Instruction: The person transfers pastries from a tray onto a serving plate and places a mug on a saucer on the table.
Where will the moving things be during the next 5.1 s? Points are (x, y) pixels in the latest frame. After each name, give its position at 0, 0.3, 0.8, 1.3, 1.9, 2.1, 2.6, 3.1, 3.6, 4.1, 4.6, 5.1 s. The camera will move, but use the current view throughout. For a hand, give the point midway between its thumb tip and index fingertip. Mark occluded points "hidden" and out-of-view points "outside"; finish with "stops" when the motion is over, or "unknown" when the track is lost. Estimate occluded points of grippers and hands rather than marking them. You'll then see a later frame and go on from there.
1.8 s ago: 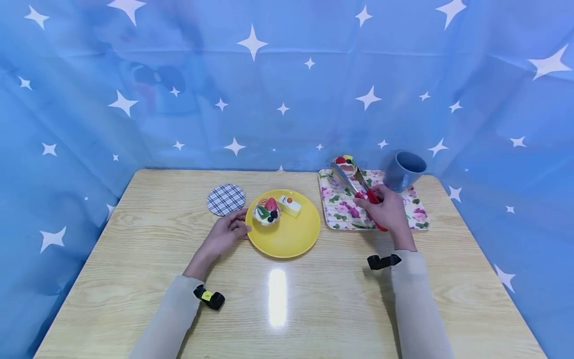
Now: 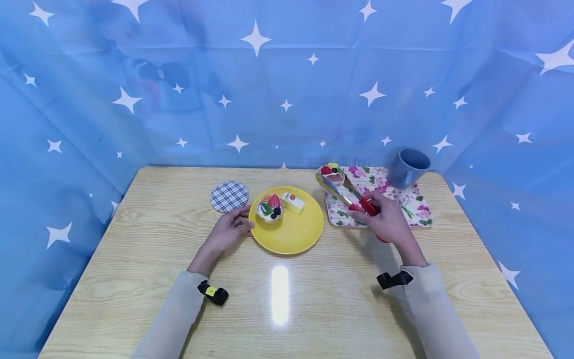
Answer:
round pastry with pink top and fruit: (332, 175) (329, 177) (324, 183) (318, 192) (309, 205) (306, 210) (300, 221) stops
metal tongs with red handles: (357, 202) (356, 205) (353, 211) (348, 219) (341, 229) (339, 233) (334, 242) (334, 242) (335, 244) (336, 242) (337, 240) (338, 238)
right hand: (363, 206) (361, 209) (358, 216) (354, 223) (347, 235) (345, 239) (340, 248) (340, 250) (343, 251) (344, 250) (345, 247) (347, 245)

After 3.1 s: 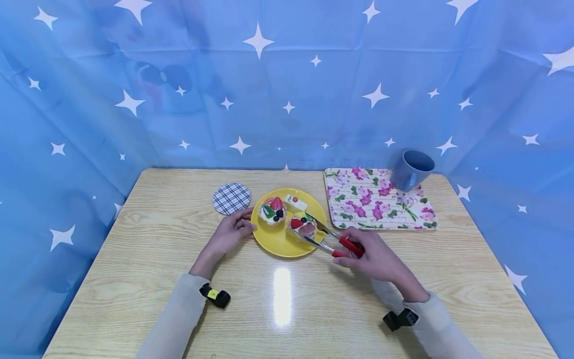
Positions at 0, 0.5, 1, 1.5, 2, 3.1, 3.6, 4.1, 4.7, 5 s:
metal tongs with red handles: (337, 245) (338, 246) (339, 245) (340, 243) (342, 241) (363, 225) (374, 222) (385, 224) (394, 228) (399, 232)
right hand: (343, 253) (346, 254) (347, 253) (348, 250) (350, 248) (371, 229) (382, 225) (393, 225) (403, 231) (406, 234)

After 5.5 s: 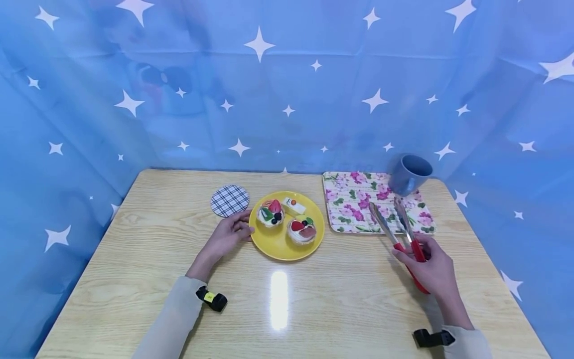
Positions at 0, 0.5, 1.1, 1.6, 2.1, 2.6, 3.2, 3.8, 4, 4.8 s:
metal tongs with red handles: (404, 242) (414, 248) (417, 251) stops
left hand: (260, 220) (259, 220) (260, 220) (260, 220) (259, 220) (259, 220) (259, 220) (254, 212) (250, 208) (231, 199)
right hand: (411, 244) (423, 251) (427, 255) (427, 256) (427, 249) (428, 242) (425, 228) (426, 216) (428, 211) (430, 193)

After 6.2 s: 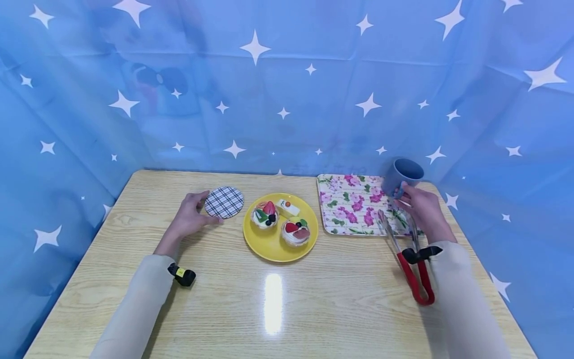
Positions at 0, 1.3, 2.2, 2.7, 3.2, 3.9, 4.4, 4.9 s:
blue-gray mug: (402, 177) (400, 177) (400, 177) (400, 176) (397, 174) (380, 169) (368, 168) (358, 166)
right hand: (408, 184) (402, 184) (409, 186) (410, 187) (408, 187) (392, 185) (381, 185) (371, 184)

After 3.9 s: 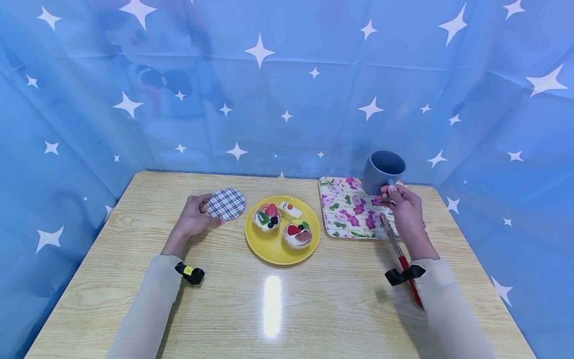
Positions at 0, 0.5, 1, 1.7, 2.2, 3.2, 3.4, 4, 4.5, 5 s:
blue-gray mug: (383, 173) (372, 171) (361, 169) (342, 168) (329, 168) (302, 169) (295, 170) (267, 172) (252, 174) (237, 178)
right hand: (394, 188) (383, 188) (374, 187) (356, 186) (344, 187) (318, 189) (310, 190) (283, 192) (266, 192) (248, 195)

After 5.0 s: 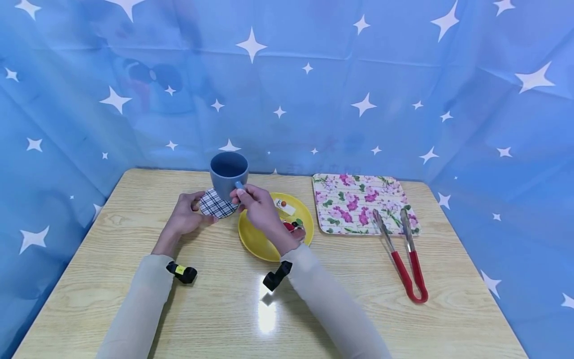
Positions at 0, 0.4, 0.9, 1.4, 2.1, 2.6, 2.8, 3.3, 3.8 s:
blue-gray mug: (230, 176) (220, 177) (217, 181) (215, 185) stops
right hand: (241, 192) (230, 193) (223, 196) (221, 202) (221, 207) (220, 207) (221, 206) (231, 205) (260, 203)

